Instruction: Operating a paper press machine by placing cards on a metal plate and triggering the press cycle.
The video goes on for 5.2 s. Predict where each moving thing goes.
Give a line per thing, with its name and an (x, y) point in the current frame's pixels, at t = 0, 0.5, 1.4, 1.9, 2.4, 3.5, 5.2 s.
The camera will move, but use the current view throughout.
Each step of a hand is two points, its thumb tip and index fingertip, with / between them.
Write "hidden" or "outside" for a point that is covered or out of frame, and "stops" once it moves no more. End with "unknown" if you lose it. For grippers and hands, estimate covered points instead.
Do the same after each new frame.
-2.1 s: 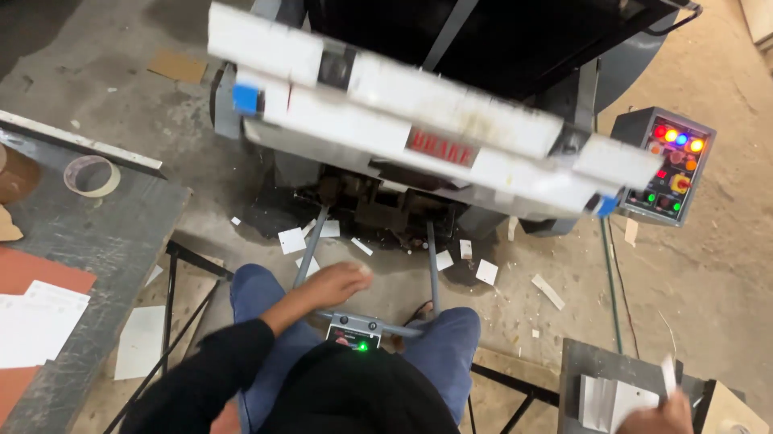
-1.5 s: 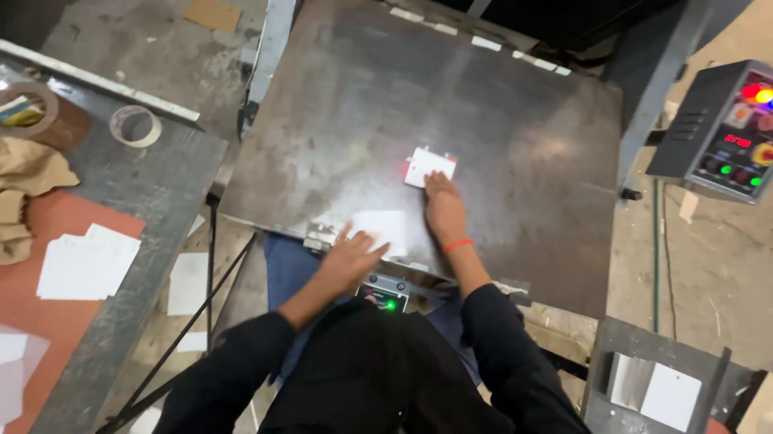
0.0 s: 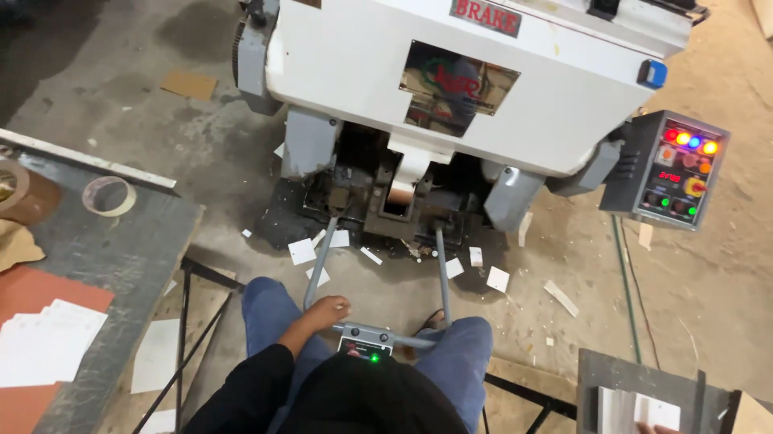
white card: hidden (436, 97) (72, 300) hidden hidden hidden hidden
white card: (657, 414) (561, 305) (416, 142) hidden hidden (389, 235) hidden
white card: hidden hidden hidden hidden (655, 427) (407, 206) hidden
white card: hidden hidden hidden hidden hidden (646, 396) (649, 416)
left hand: (351, 310)/(350, 305) (406, 294)/(394, 294) (105, 321)/(106, 304) (252, 311)/(258, 292) (346, 311)/(345, 308) (396, 285)/(396, 242) (345, 298)/(345, 294)

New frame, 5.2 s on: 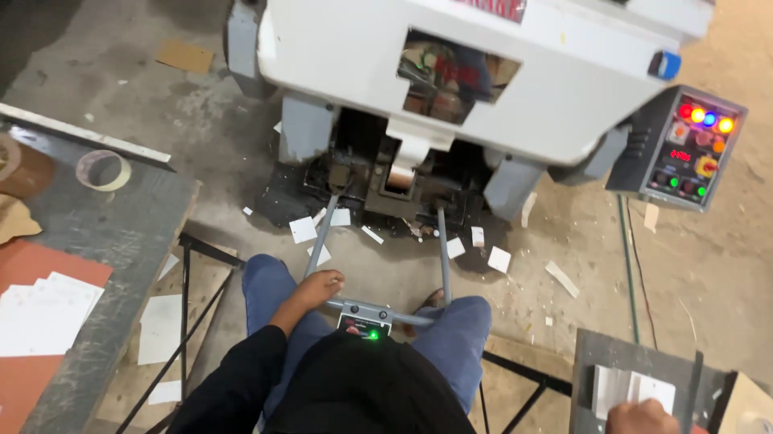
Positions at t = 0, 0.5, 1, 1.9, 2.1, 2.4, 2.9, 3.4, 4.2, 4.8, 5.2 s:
white card: hidden (410, 104) (303, 260) hidden hidden hidden hidden hidden hidden hidden hidden
white card: (652, 395) (585, 211) (401, 175) hidden hidden hidden (430, 61) (389, 223) hidden hidden hidden
white card: hidden (642, 369) (642, 369) (642, 369) (642, 369) (642, 369) (706, 348) (404, 188) hidden hidden hidden
white card: hidden hidden hidden hidden hidden hidden hidden (668, 389) (668, 389) (668, 389) (663, 367)
left hand: (344, 286)/(344, 281) (419, 205)/(424, 201) (299, 284)/(306, 268) (327, 298)/(328, 290) (343, 297)/(345, 286) (346, 294)/(345, 289) (379, 253)/(384, 247) (395, 276)/(398, 236) (175, 312)/(172, 298) (355, 304)/(351, 298) (354, 280)/(355, 274)
right hand: (607, 393)/(612, 395) (591, 250)/(592, 230) (409, 194)/(400, 180) (547, 302)/(543, 293) (650, 360)/(668, 373) (644, 397)/(654, 403) (662, 374)/(660, 358) (413, 210)/(406, 192) (403, 268)/(404, 260) (660, 387)/(674, 394) (643, 367)/(645, 371)

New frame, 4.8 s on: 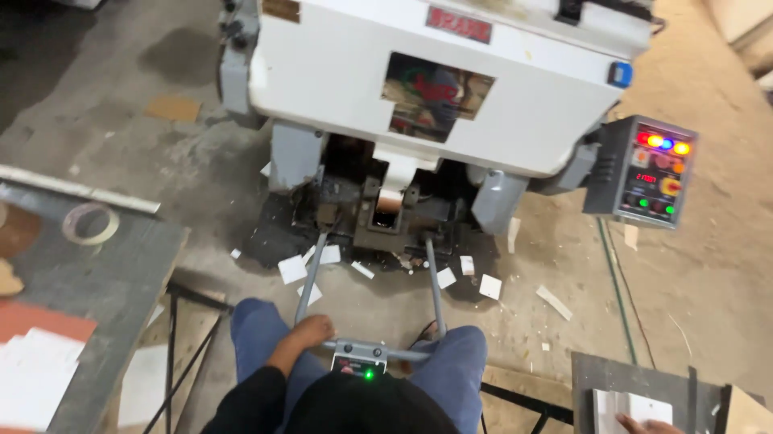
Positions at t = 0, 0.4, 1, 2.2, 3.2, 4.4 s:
white card: (650, 414) (634, 369) (401, 215) hidden (396, 87) (30, 373)
left hand: (338, 330)/(335, 325) (336, 306)/(336, 300) (394, 257)/(386, 221) (252, 318)/(251, 309) (353, 298)/(349, 294) (73, 384)/(41, 377)
right hand: (644, 392)/(659, 399) (626, 374)/(630, 378) (427, 236)/(419, 216) (499, 306)/(499, 304) unknown

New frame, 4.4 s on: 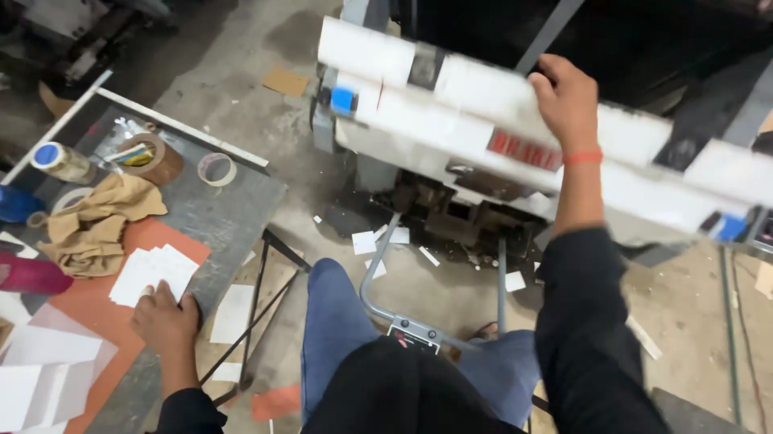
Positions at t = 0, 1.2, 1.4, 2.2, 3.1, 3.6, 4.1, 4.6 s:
white card: hidden hidden (511, 112) (314, 225) hidden hidden hidden hidden
white card: hidden outside (675, 414) (486, 164) hidden hidden (492, 158) (411, 253)
white card: hidden hidden hidden hidden hidden outside (697, 337) (479, 192)
left hand: (186, 293)/(167, 281) (396, 292)/(397, 288) (413, 301)/(416, 296) (305, 250)/(307, 245) (367, 302)/(363, 299) (394, 306)/(395, 298) (453, 291)/(454, 287) (398, 282)/(410, 260)
right hand: (529, 96)/(535, 81) outside unknown

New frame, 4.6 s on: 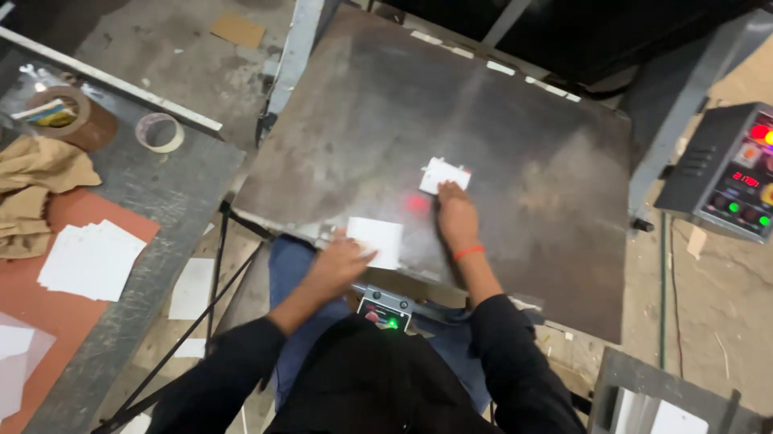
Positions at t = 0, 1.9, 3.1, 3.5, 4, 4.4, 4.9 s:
white card: (444, 177) (472, 90) (98, 274) hidden hidden hidden hidden
white card: (679, 422) hidden hidden hidden hidden hidden (442, 189)
white card: hidden hidden hidden hidden outside (573, 337) (461, 204)
left hand: (361, 271)/(374, 249) (387, 294)/(390, 288) (119, 293)/(106, 281) (272, 251)/(274, 237) (348, 295)/(348, 286) (365, 285)/(370, 278) (439, 252)/(440, 209)

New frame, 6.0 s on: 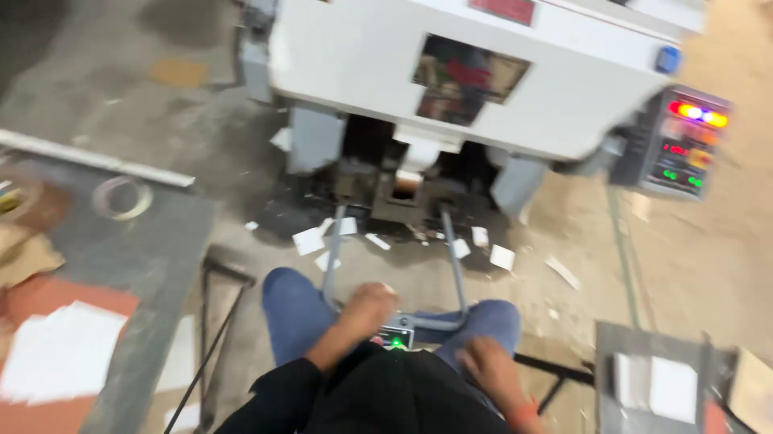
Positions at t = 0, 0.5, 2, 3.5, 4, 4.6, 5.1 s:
white card: hidden hidden (434, 168) (434, 168) (434, 168) (417, 197) (58, 312)
white card: (673, 388) (673, 388) (673, 388) (673, 388) (673, 388) (666, 313) (481, 189)
left hand: (389, 308)/(396, 302) (453, 383)/(470, 370) (483, 318)/(489, 304) (482, 336)/(491, 334) (413, 287)/(417, 286) (437, 253)/(425, 205) (97, 327)/(85, 307)
right hand: (460, 357)/(469, 349) (488, 401)/(492, 402) (522, 356)/(523, 365) (500, 350)/(493, 353) (636, 322)/(635, 311) (667, 336)/(672, 340) (477, 222)/(473, 205)

